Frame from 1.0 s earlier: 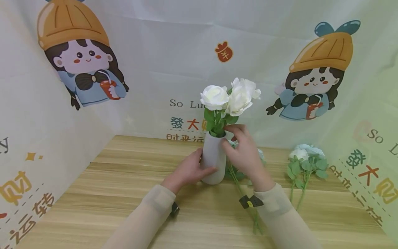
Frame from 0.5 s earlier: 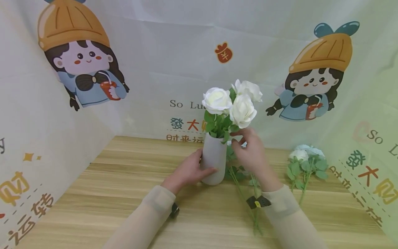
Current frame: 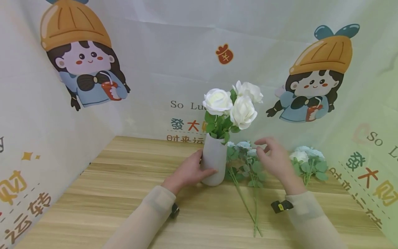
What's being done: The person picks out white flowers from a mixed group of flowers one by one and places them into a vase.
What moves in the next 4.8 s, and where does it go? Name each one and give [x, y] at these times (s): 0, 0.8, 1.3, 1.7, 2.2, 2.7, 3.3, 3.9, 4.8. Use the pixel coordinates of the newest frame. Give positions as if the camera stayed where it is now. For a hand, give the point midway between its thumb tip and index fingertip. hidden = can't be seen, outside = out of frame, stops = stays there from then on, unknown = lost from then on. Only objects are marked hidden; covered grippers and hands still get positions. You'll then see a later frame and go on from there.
white rose with wide open bloom: [299, 165] hidden hidden hidden [282, 134] [283, 125] [288, 113] [283, 111] [259, 122]

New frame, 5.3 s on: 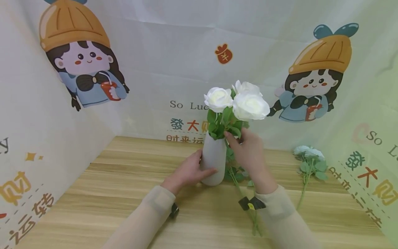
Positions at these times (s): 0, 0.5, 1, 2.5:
white rose with wide open bloom: [241, 118] [238, 115] [234, 111] [218, 123]
right hand: [221, 133] [228, 129] [217, 132] [207, 145]

